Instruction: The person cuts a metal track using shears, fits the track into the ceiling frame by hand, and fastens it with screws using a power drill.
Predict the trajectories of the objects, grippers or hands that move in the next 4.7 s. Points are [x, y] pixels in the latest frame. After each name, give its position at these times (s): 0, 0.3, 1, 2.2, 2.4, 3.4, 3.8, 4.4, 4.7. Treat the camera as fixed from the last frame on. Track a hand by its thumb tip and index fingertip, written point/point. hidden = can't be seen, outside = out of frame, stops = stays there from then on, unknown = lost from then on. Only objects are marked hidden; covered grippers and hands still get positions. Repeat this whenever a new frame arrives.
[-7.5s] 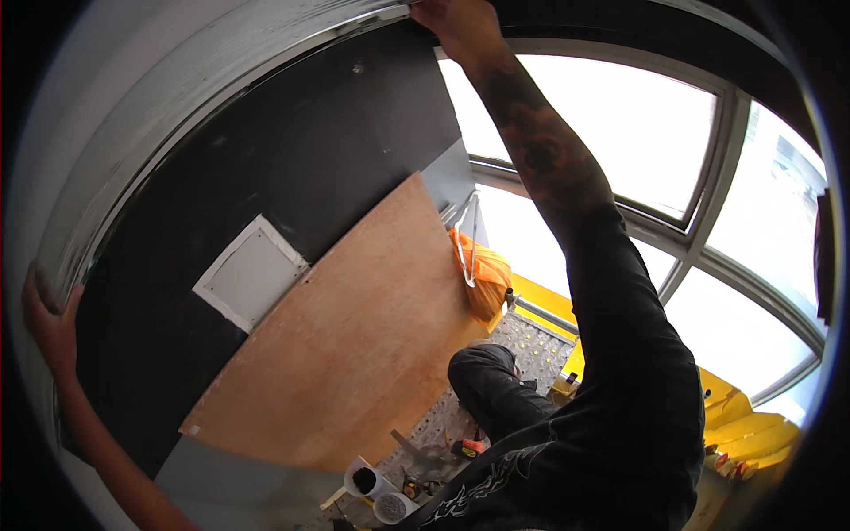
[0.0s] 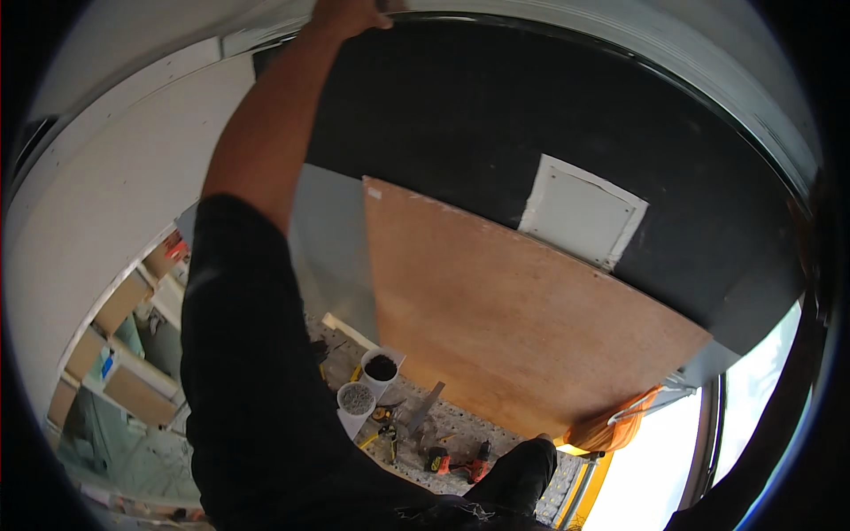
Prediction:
long metal track: [624, 46] [563, 27] hidden hidden hidden hidden hidden hidden hidden
left hand: [393, 19]/outside [360, 101]/[314, 53] [329, 517]/[330, 514] [300, 510]/[292, 509] [283, 509]/[281, 505] unknown

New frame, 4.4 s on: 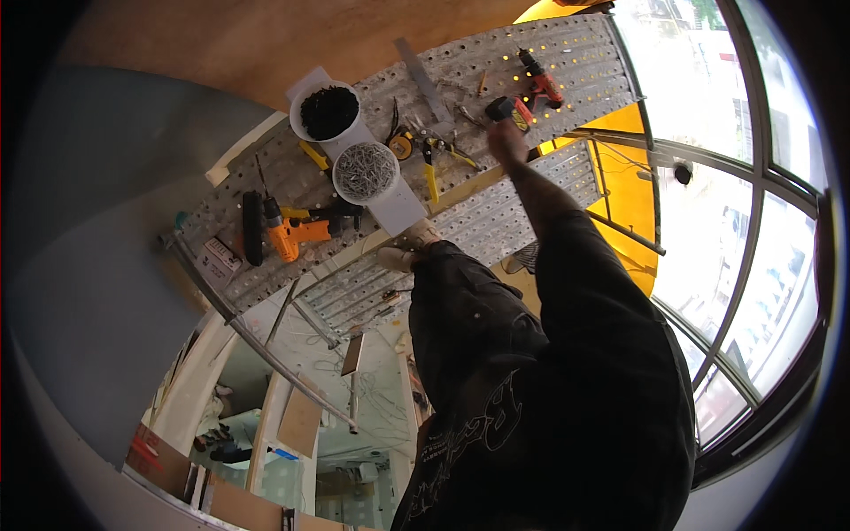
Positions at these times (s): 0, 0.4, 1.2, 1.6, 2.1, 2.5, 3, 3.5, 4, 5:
red and black cordless drill: [527, 97] [537, 104] [551, 229] [399, 495] [385, 476] [491, 469] [418, 372] [463, 127] [467, 113] [473, 131]
right hand: [508, 121]/[516, 124] [531, 97]/[540, 107] [535, 230]/[557, 191] [412, 461]/[426, 433] [393, 444]/[389, 428] [489, 433]/[486, 408] [417, 347]/[420, 311] [467, 128]/[473, 98] [457, 120]/[466, 92] [319, 229]/[316, 211]

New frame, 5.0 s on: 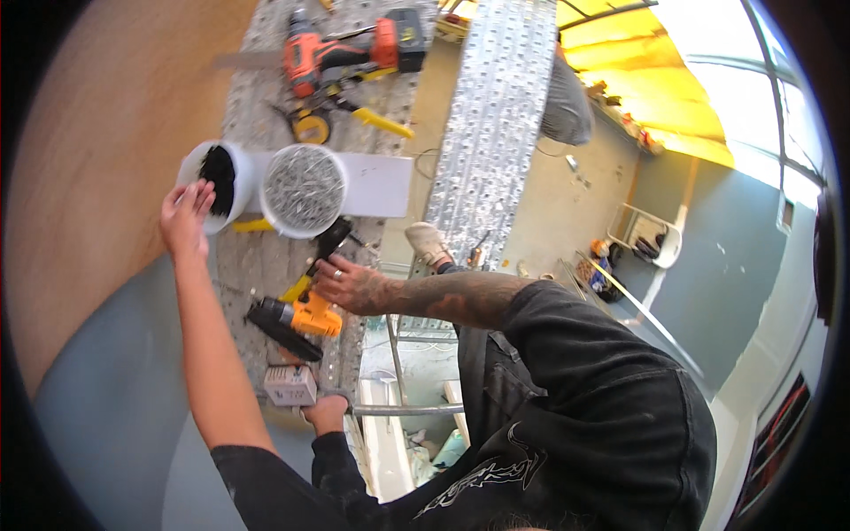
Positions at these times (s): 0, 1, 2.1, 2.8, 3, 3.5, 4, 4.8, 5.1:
orange cordless drill: [308, 315] [319, 335] [470, 488] outside outside outside hidden hidden hidden
black screw: hidden hidden [337, 482] outside outside hidden hidden hidden hidden
left hand: [193, 180]/[190, 180] [312, 471]/[312, 465] [333, 467]/[346, 468] outside outside outside unknown
right hand: [337, 294]/[317, 283] [343, 311]/[335, 300] [487, 489]/[459, 464] outside outside outside unknown

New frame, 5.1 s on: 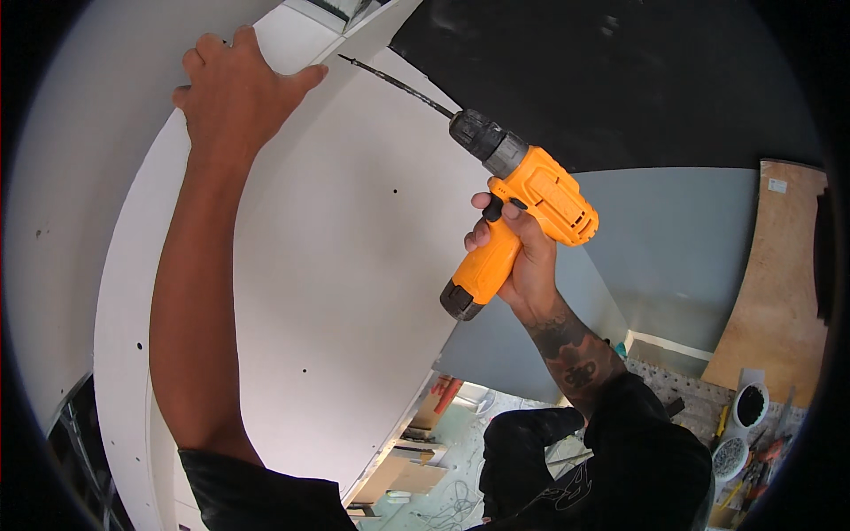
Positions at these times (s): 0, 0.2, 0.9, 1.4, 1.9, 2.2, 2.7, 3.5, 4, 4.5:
orange cordless drill: [523, 204] [523, 206] [519, 201] [521, 199] [524, 201] [548, 217] [682, 402] [693, 528] hidden hidden
black screw: [345, 57] [344, 57] [366, 38] [379, 30] [379, 24] [355, 39] stops
black screw: hidden hidden hidden hidden hidden hidden hidden [424, 241] [474, 468] [687, 55]
left hand: [306, 74]/[242, 35] [304, 75]/[240, 36] [324, 57]/[255, 13] [336, 47]/[270, 4] [340, 38]/outside [322, 47]/[266, 9] [370, 197]/[390, 176] [414, 260]/[442, 225] [385, 427]/[495, 471] [374, 394]/[686, 130]
right hand: [511, 202]/[495, 181] [512, 203]/[497, 182] [507, 195]/[491, 180] [507, 193]/[495, 176] [505, 195]/[496, 175] [524, 214]/[515, 186] [645, 416]/[662, 334] outside/[663, 487] outside/[677, 522] outside/[682, 530]

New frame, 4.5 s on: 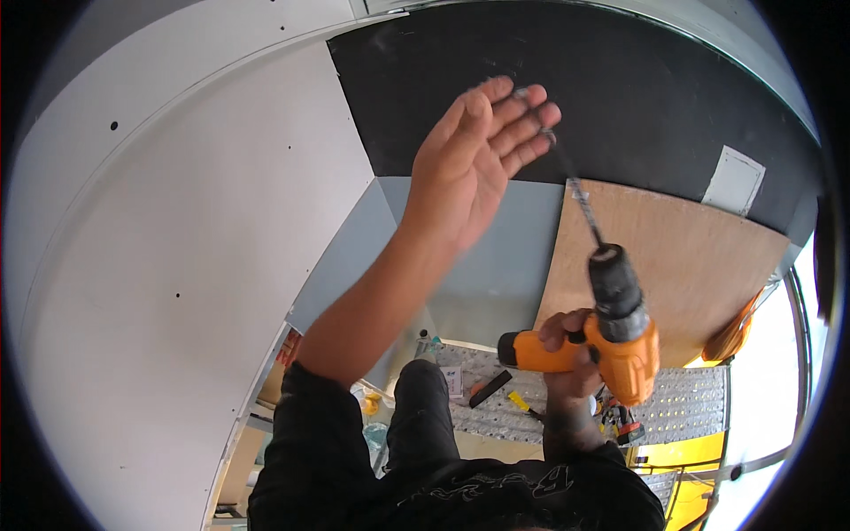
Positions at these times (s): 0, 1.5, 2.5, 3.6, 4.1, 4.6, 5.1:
orange cordless drill: [615, 340] [686, 364] [682, 358] [426, 157] [413, 151] stops
long metal track: [664, 13] outside outside [369, 3] outside outside outside
black screw: [515, 84] [681, 139] [676, 137] [364, 36] [366, 30] stops
left hand: [473, 88]/[507, 81] outside [365, 3]/[400, 2] [376, 16]/outside [374, 2]/outside [366, 2]/outside [388, 9]/outside
right hand: [571, 350]/[569, 314] [662, 359]/[675, 334] [663, 354]/[674, 328] [412, 160]/[410, 146] [404, 155]/[398, 141] stops

